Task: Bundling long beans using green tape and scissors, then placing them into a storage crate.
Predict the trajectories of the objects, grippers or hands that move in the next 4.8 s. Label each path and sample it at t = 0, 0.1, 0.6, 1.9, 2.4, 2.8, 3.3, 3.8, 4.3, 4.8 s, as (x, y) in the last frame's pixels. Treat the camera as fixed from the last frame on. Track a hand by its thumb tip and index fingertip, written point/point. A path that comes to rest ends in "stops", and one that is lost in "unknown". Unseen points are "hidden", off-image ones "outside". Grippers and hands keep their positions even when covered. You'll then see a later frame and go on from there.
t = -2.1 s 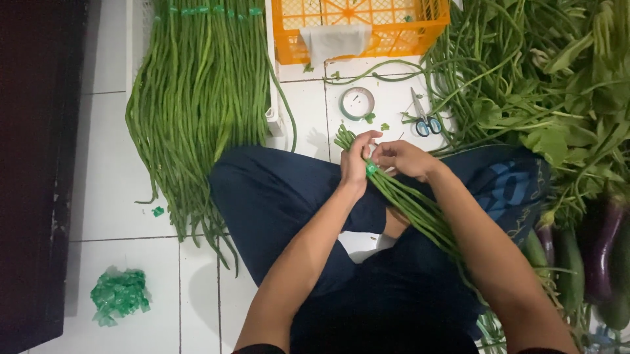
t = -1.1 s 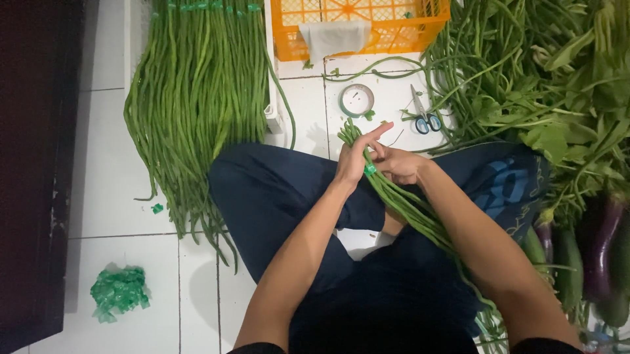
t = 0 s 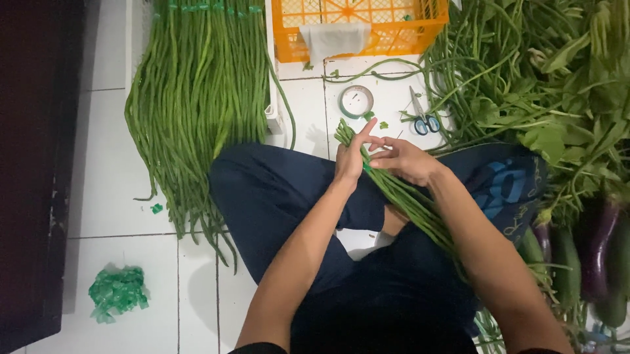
bundle of long beans tied with green tape: (405, 199) (404, 199) (405, 204) (416, 199) (416, 198) (415, 192) stops
left hand: (370, 131)/(386, 127) (370, 130)/(386, 128) (369, 128)/(376, 144) (386, 160)/(396, 136) (385, 154)/(391, 137) (386, 151)/(388, 133) (386, 150)/(386, 132) (388, 150)/(390, 133) stops
right hand: (373, 165)/(372, 150) (373, 165)/(370, 151) (359, 188)/(371, 155) (396, 165)/(388, 166) (395, 161)/(394, 151) (391, 159)/(396, 133) (388, 160)/(393, 144) (397, 152)/(398, 149) stops

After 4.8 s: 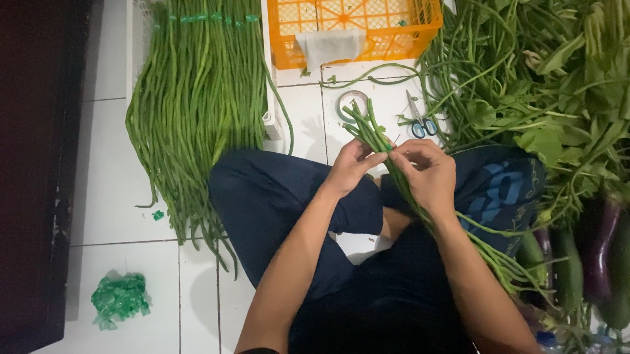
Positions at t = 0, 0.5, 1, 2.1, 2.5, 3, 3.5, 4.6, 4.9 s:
bundle of long beans tied with green tape: (409, 195) (410, 194) (411, 196) (410, 196) (378, 196) (150, 218) outside (189, 145) (197, 151)
left hand: (386, 157)/(387, 141) (384, 159)/(387, 143) (383, 160)/(386, 147) (386, 161)/(388, 146) (358, 167)/(354, 144) (44, 200)/(13, 177) outside (159, 49)/(145, 35) (171, 60)/(153, 40)
right hand: (395, 153)/(396, 152) (395, 152)/(398, 153) (392, 155)/(396, 155) (388, 153)/(399, 159) (355, 162)/(365, 161) (250, 268)/(247, 251) outside/(113, 343) (341, 149)/(347, 146) (342, 152)/(346, 149)

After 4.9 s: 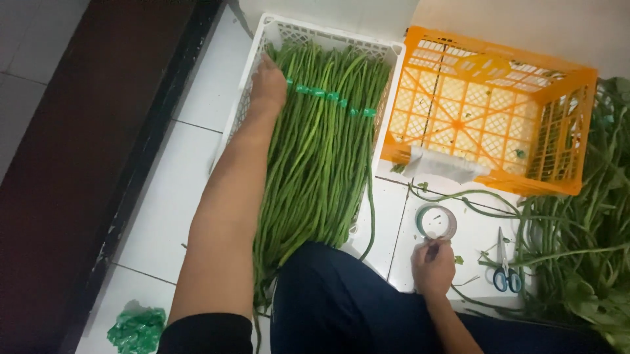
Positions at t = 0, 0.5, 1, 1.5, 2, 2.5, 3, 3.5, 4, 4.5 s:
bundle of long beans tied with green tape: (262, 172) (241, 173) (241, 173) hidden hidden hidden hidden hidden hidden hidden
left hand: (272, 77)/(261, 52) (259, 127)/(246, 91) (236, 209)/(230, 176) (261, 217)/(226, 190) (391, 276)/(385, 260) (393, 279)/(389, 264) (394, 278)/(391, 268) (396, 279)/(389, 272) stops
right hand: (423, 247)/(429, 246) (424, 250)/(431, 248) (425, 247)/(430, 243) (453, 275)/(456, 260) (507, 302)/(506, 294) (518, 313)/(515, 302) (518, 314)/(515, 307) (523, 315)/(518, 305) (523, 320)/(525, 313) (521, 316)/(519, 309)

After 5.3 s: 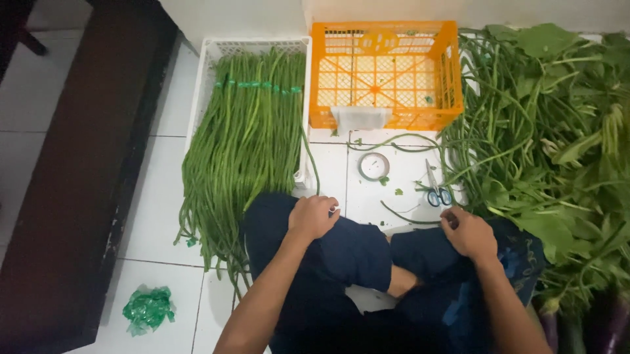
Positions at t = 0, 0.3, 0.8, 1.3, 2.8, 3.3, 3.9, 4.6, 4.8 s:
left hand: (338, 209)/(337, 206) (338, 209)/(336, 206) (235, 115)/(229, 101) (229, 121)/(217, 110) (289, 195)/(287, 194) (286, 193)/(286, 193) (286, 194)/(288, 192) (285, 197)/(291, 194) (284, 197)/(292, 201)
right hand: (444, 222)/(446, 220) (443, 222)/(445, 220) (444, 222)/(446, 215) (441, 223)/(443, 216) (473, 195)/(474, 204) (474, 196)/(476, 212) (468, 204)/(471, 212) (472, 206)/(474, 210) (461, 213)/(467, 221)

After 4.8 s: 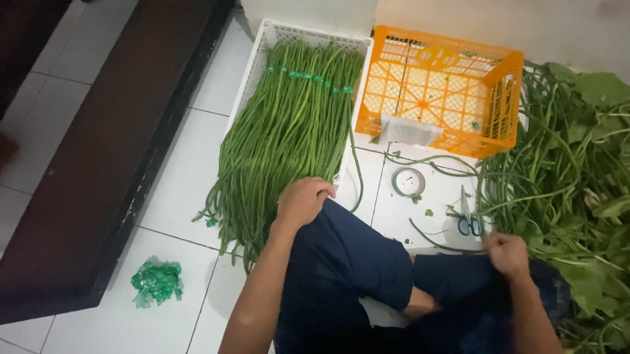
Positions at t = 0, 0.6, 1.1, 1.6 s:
left hand: (326, 193)/(332, 198) (326, 194)/(333, 200) (328, 196)/(332, 200) (371, 229)/(375, 233)
right hand: (488, 240)/(492, 249) (487, 240)/(493, 246) (481, 239)/(485, 246) (471, 236)/(478, 245)

